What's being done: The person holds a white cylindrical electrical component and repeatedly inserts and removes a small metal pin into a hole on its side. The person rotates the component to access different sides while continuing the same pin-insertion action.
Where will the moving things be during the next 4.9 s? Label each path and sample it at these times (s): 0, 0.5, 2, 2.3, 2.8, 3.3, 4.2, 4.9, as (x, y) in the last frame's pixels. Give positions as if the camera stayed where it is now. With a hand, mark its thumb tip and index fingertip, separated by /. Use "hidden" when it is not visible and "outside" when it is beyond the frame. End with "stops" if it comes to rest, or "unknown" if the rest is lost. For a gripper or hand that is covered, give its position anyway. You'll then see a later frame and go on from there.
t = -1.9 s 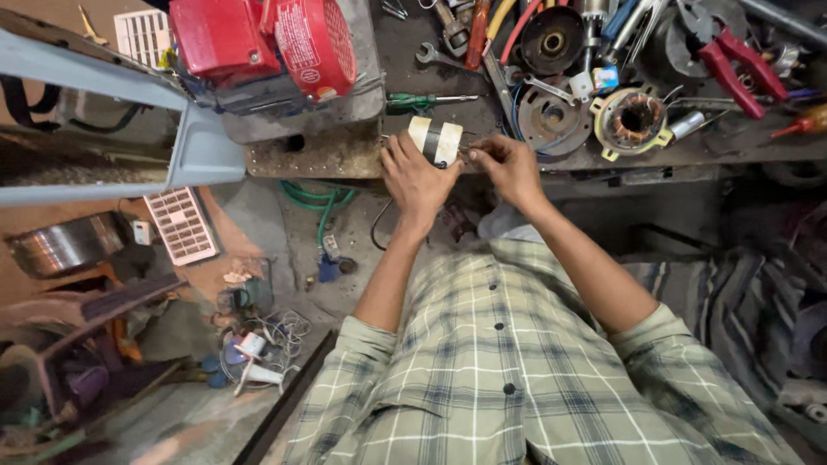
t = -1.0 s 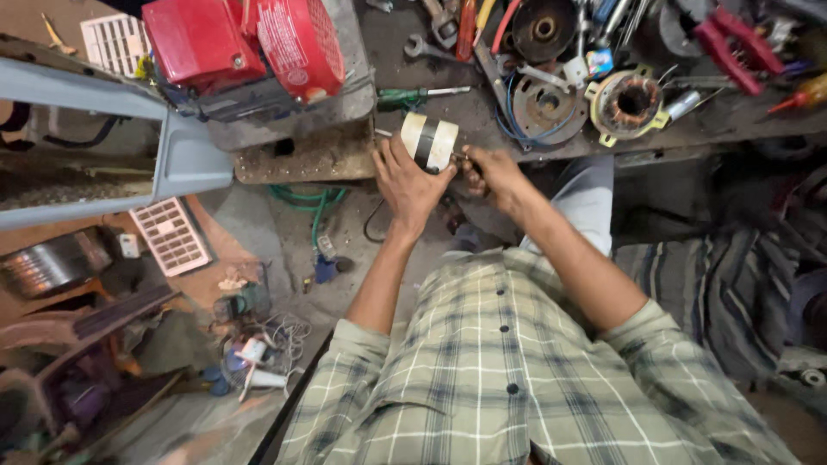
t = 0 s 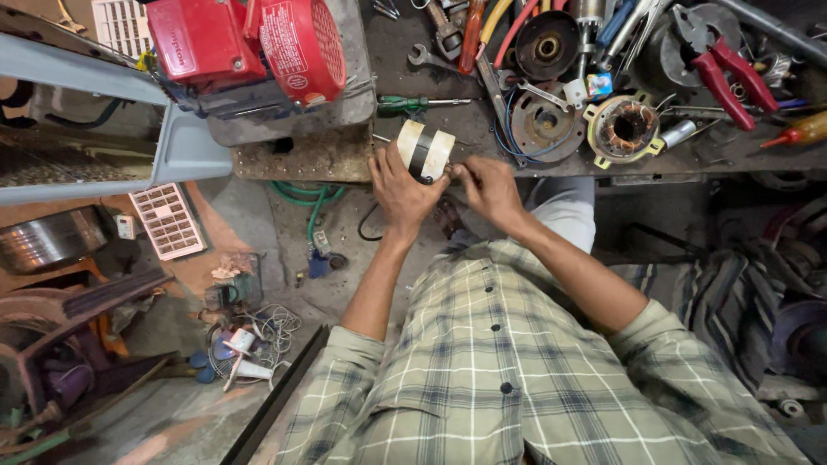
small silver spanner: (543, 94) (543, 94) (467, 164) (464, 166) (459, 166) (461, 189) (463, 176) (569, 100)
right hand: (458, 170)/(465, 172) (460, 160)/(462, 171) (482, 170)/(475, 156) (479, 169)/(467, 155) (467, 171)/(466, 160) (453, 226)/(453, 212) (467, 202)/(456, 192) (577, 107)/(579, 99)

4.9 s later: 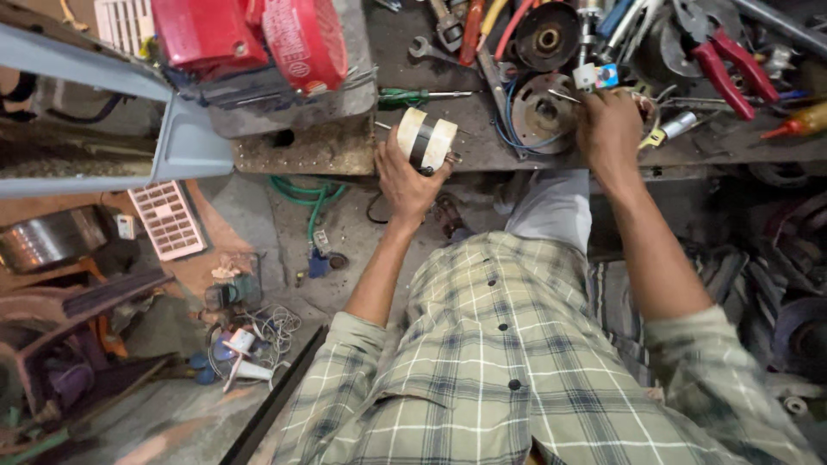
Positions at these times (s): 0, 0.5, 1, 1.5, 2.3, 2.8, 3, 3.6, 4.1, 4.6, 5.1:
right hand: (577, 107)/(580, 98) (461, 165)/(454, 156) (474, 168)/(470, 150) (462, 164)/(463, 159) (493, 156)/(493, 146) (526, 144)/(529, 127) (502, 148)/(496, 133) (490, 133)/(493, 126) (466, 167)/(466, 157) (463, 162)/(463, 156) (461, 162)/(465, 155)

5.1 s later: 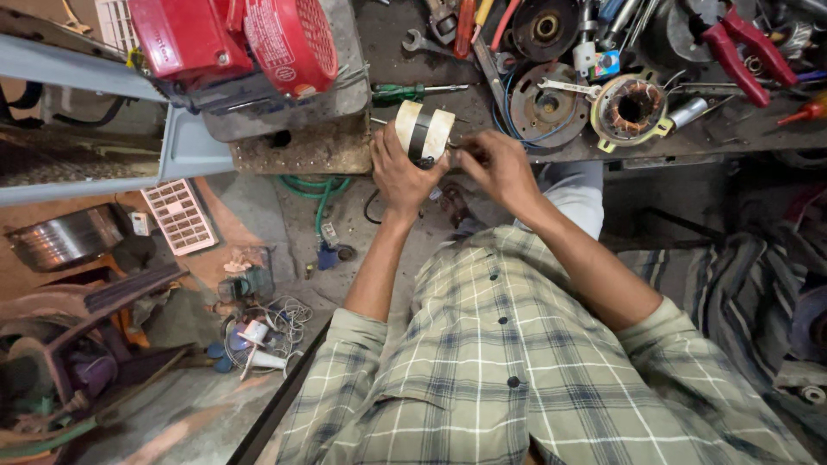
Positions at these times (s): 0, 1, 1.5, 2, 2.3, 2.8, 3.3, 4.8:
right hand: (464, 152)/(468, 145) (467, 162)/(468, 146) (471, 146)/(474, 142) (468, 159)/(473, 150) (475, 167)/(483, 159) (470, 167)/(471, 150) (476, 158)/(471, 143) (455, 170)/(456, 153)

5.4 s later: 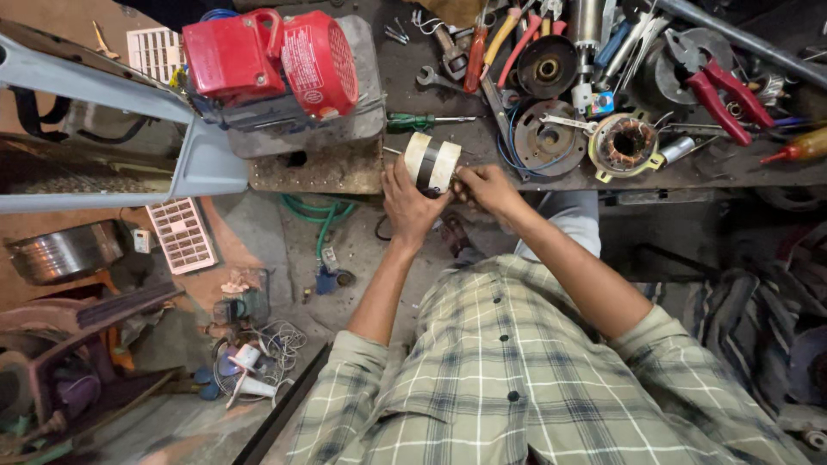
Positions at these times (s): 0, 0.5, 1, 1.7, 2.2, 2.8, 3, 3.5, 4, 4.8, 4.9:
white cylindrical motor with black band: (430, 163) (434, 163) (436, 162) (436, 165) (436, 165) (435, 166) (432, 167) (431, 161) (395, 190) (411, 173) (412, 172)
left hand: (453, 188)/(401, 154) (456, 190)/(406, 154) (457, 191)/(407, 154) (455, 189)/(407, 156) (454, 193)/(407, 157) (452, 192)/(403, 159) (449, 195)/(401, 160) (449, 188)/(400, 152) (410, 209)/(373, 164) (434, 189)/(381, 151) (437, 191)/(382, 151)
right hand: (458, 168)/(458, 186) (461, 172)/(464, 184) (465, 177)/(470, 172) (475, 192)/(477, 185) (474, 194)/(474, 184) (463, 205)/(464, 184) (463, 197)/(464, 187) (456, 186)/(460, 177) (432, 216)/(434, 203) (511, 189)/(504, 177) (510, 185)/(507, 179)

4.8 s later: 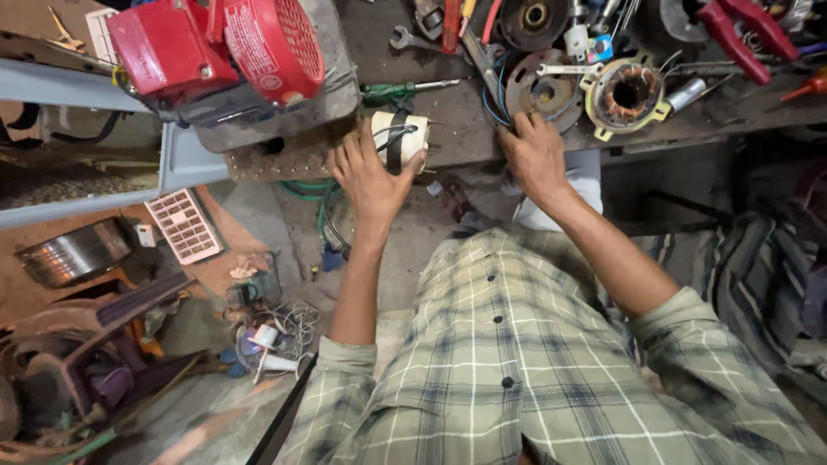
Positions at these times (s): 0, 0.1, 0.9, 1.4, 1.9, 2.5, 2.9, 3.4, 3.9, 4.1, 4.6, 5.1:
white cylindrical motor with black band: (399, 139) (400, 138) (398, 135) (399, 132) (400, 126) (397, 116) (395, 126) stops
left hand: (425, 154)/(365, 118) (429, 155)/(367, 118) (399, 148)/(366, 137) (385, 144)/(370, 139) (343, 128)/(332, 107) (436, 121)/(361, 106) (429, 136)/(363, 119) (430, 135)/(364, 116) (427, 134)/(361, 118) (425, 145)/(361, 121) stops
right hand: (509, 146)/(500, 133) (507, 141)/(504, 135) (489, 135)/(488, 123) (492, 122)/(489, 117) (477, 138)/(473, 127) (487, 143)/(490, 136) (459, 121)/(462, 117) (445, 120)/(446, 115) (436, 125)/(439, 116) (429, 127)/(432, 117) stops

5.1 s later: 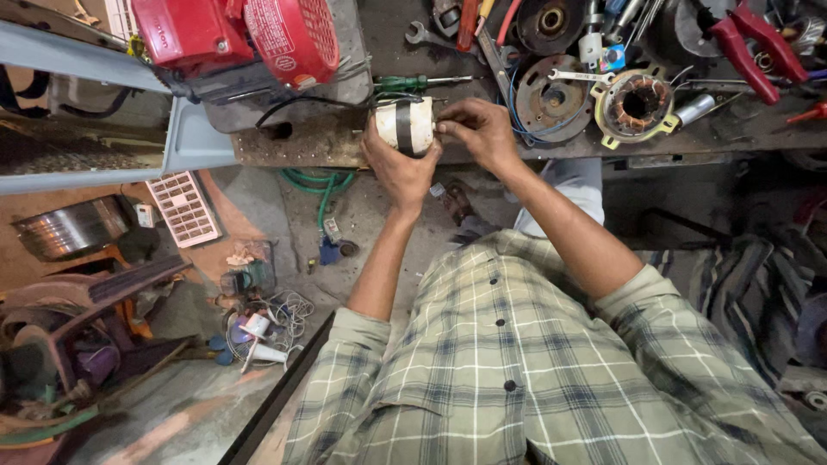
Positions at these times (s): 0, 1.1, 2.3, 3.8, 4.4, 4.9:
left hand: (437, 143)/(374, 115) (440, 147)/(379, 119) (442, 143)/(382, 118) (436, 151)/(378, 123) (403, 143)/(380, 122) (404, 142)/(382, 122)
right hand: (443, 126)/(442, 116) (551, 120)/(541, 109) (461, 131)/(457, 127) (447, 146)/(458, 134) (445, 146)/(456, 137) (447, 148)/(454, 139)

